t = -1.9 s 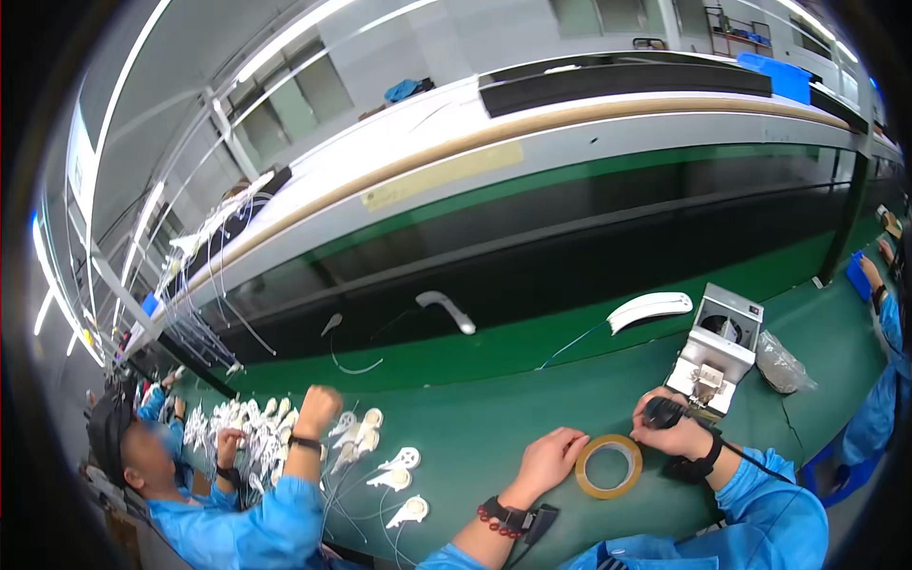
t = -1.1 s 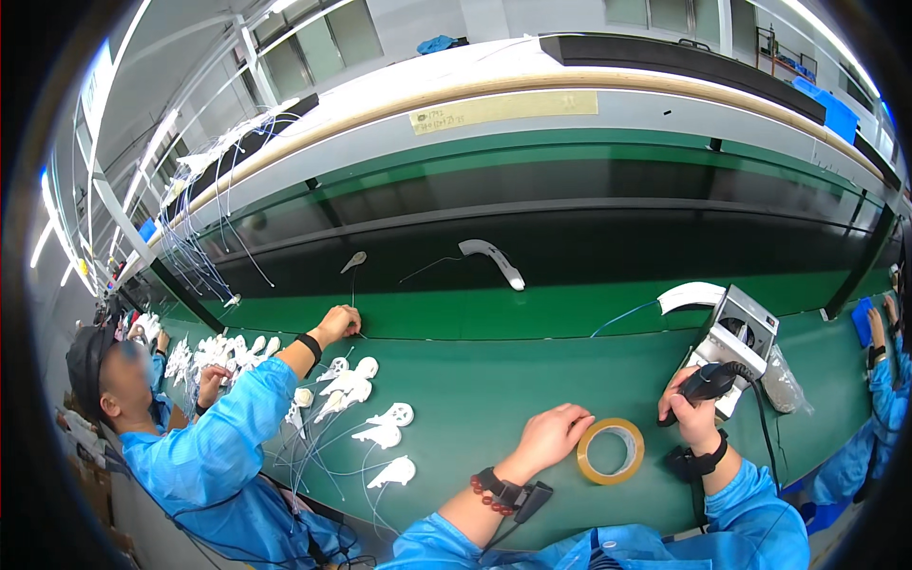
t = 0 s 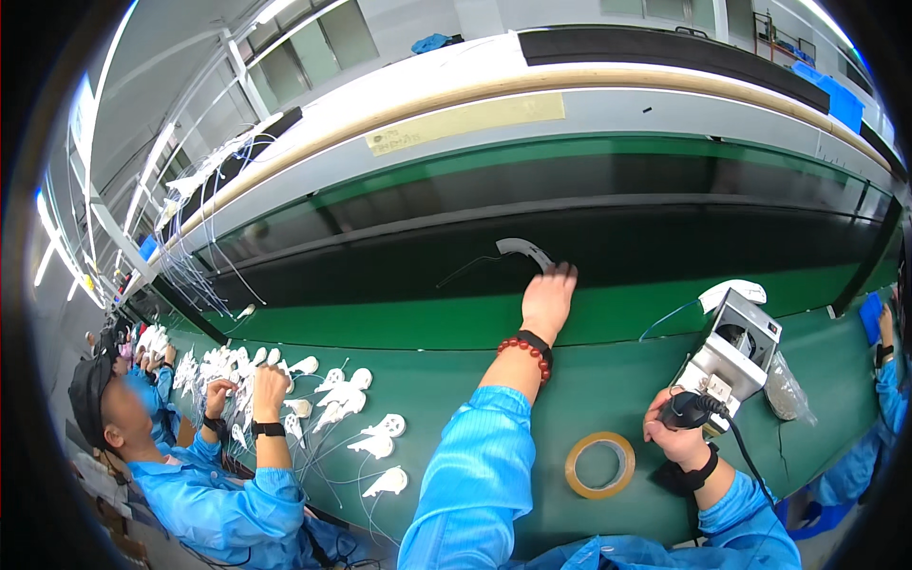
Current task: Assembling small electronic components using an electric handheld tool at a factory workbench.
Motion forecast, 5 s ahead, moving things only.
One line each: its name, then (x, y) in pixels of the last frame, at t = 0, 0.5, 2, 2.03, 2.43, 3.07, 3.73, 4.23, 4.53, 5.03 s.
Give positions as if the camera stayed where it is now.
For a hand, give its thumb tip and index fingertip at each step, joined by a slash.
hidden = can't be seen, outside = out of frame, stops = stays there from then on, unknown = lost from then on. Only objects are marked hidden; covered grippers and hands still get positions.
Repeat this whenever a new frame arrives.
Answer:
black electric screwdriver: (683, 410) (672, 409) (664, 412) (668, 408) (689, 388) (688, 385) (683, 396) (691, 390) (699, 386) hidden
curved white plastic housing with wire: (532, 252) (530, 309) (556, 479) (552, 480) (569, 463) (527, 479) (509, 487) (516, 486) stops
left hand: (568, 292)/(578, 269) (556, 304)/(554, 294) (606, 477)/(603, 432) (606, 478)/(604, 433) (610, 486)/(605, 436) (613, 476)/(603, 438) stops
right hand: (641, 430)/(656, 408) (633, 429)/(644, 413) (626, 433)/(640, 411) (629, 430)/(642, 408) (654, 404)/(662, 385) (655, 400)/(658, 390) (649, 411)/(655, 395) (655, 406)/(661, 391) (663, 401)/(668, 389) unknown

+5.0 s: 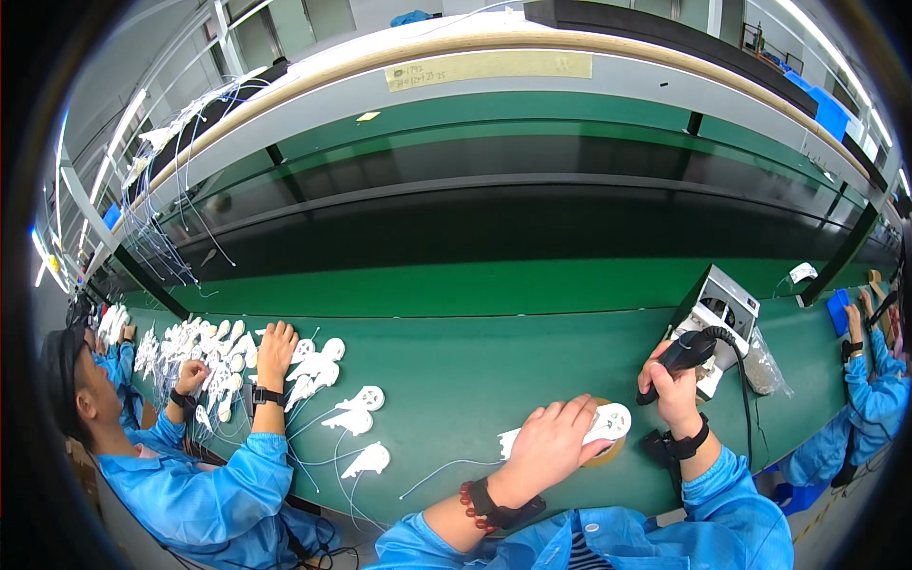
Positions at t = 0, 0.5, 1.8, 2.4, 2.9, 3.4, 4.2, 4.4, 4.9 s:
black electric screwdriver: hidden hidden (684, 356) (684, 356) hidden hidden (703, 368) (763, 352) (765, 348)

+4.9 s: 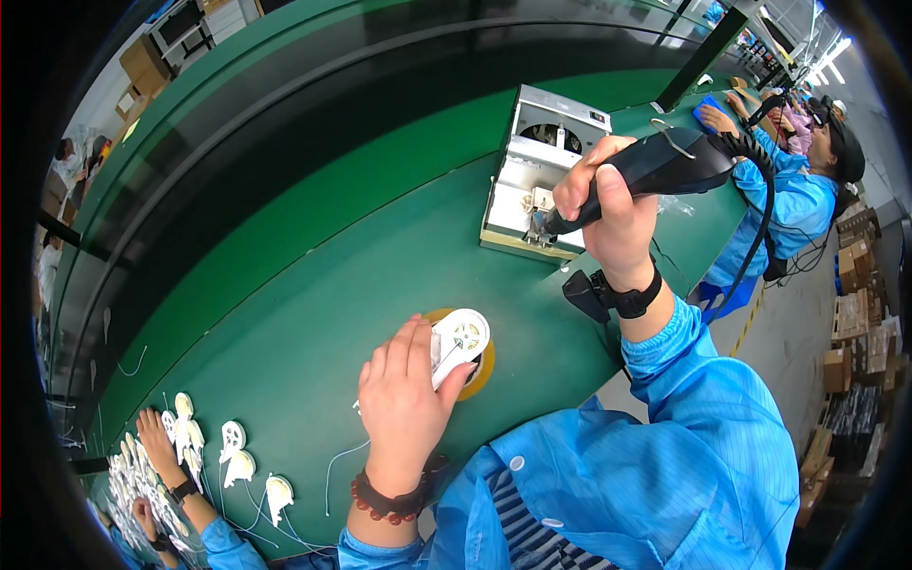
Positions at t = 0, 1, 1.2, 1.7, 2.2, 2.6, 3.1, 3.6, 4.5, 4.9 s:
black electric screwdriver: (646, 171) (649, 169) (652, 172) (616, 234) (553, 292) (555, 286) (563, 260) (555, 265) (531, 245) (484, 211)
curved white plastic housing with wire: (430, 358) (431, 357) (431, 357) (425, 349) (422, 376) (423, 378) (419, 352) (429, 359) stops
right hand: (604, 170)/(590, 153) (608, 169)/(596, 153) (601, 171)/(601, 158) (607, 269)/(538, 213) (521, 342)/(484, 283) (508, 336)/(478, 280) (493, 330)/(464, 258) (449, 325)/(449, 264) (434, 304)/(434, 259) (397, 293)/(404, 259)

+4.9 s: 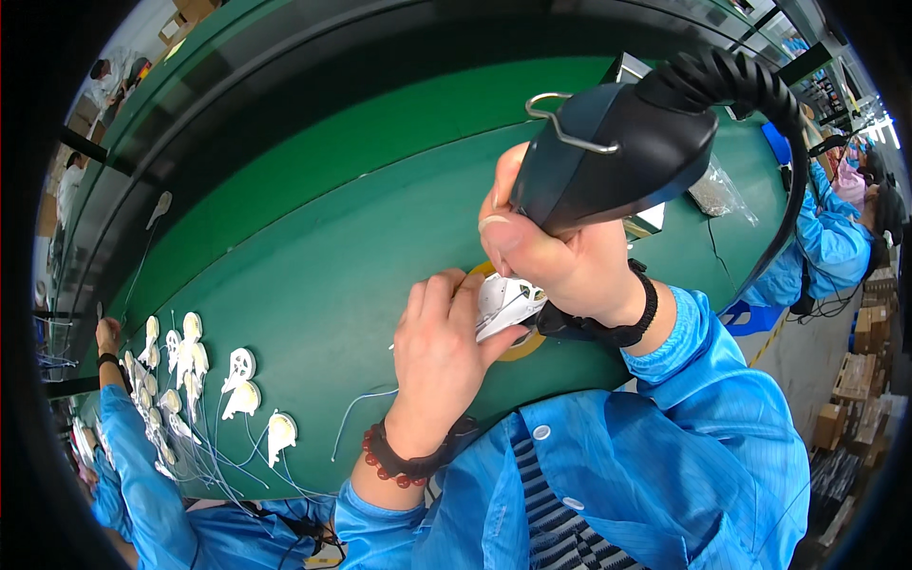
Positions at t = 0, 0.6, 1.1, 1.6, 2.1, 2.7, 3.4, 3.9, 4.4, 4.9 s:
black electric screwdriver: (598, 164) (755, 159) (741, 153) (712, 146) (704, 316) (683, 297) (750, 182) (736, 169) (705, 158) (663, 249)
curved white plastic housing with wire: (477, 313) (541, 295) (537, 293) (524, 304) (474, 315) (463, 317) (504, 294) (523, 287) (502, 303) (469, 308)
left hand: (511, 332)/(478, 281) (502, 334)/(474, 286) (501, 335)/(472, 286) (502, 336)/(471, 289) (505, 331)/(477, 282) (505, 333)/(476, 286) (496, 331)/(475, 307) (506, 330)/(485, 314) (509, 331)/(482, 319) (509, 327)/(487, 309)
right hand: (482, 233)/(496, 197) (726, 140)/(710, 141) (701, 134)/(690, 135) (670, 142)/(662, 138) (676, 385)/(621, 278) (572, 369)/(566, 282) (735, 166)/(724, 147) (709, 152)/(701, 139) (666, 146)/(660, 151) (551, 313)/(549, 228)

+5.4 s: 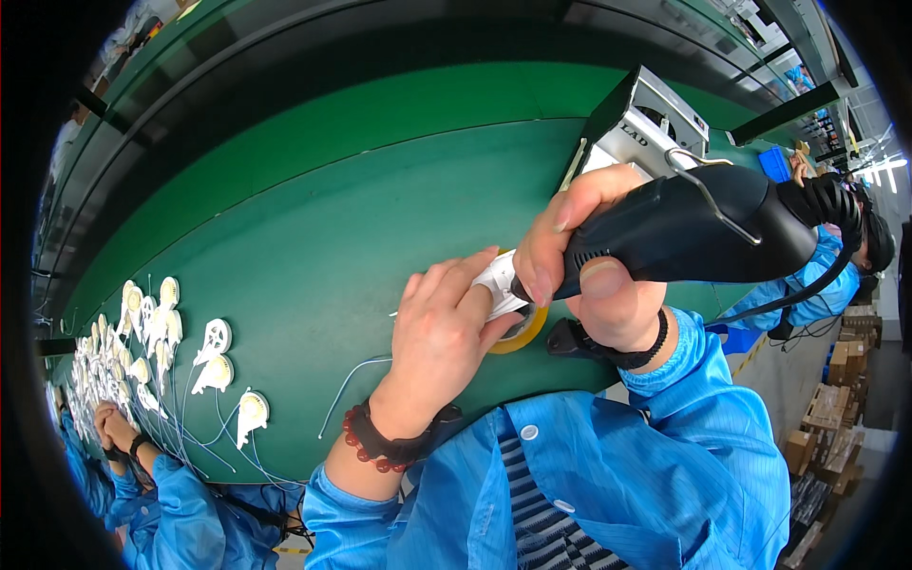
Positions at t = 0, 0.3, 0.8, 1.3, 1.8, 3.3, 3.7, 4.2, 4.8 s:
black electric screwdriver: (664, 237) (674, 243) (660, 240) (773, 222) (596, 173) (806, 74) (512, 223) (475, 204) (460, 193)
curved white plastic housing with wire: (476, 292) (465, 281) (628, 517) (325, 95) hidden hidden hidden hidden hidden
left hand: (503, 319)/(489, 289) (495, 316)/(483, 282) (502, 304)/(481, 282) (347, 157)/(340, 136) (450, 243)/(441, 241) (453, 255)/(451, 250) (454, 254)/(450, 249) (451, 252)/(432, 248) (448, 253)/(432, 242)
right hand: (550, 284)/(560, 210) (548, 296)/(545, 226) (566, 287)/(560, 225) (761, 247)/(705, 163) (496, 224)/(511, 171) (532, 514)/(883, 361) (421, 274)/(423, 204) (432, 254)/(439, 211) (416, 245)/(426, 210)

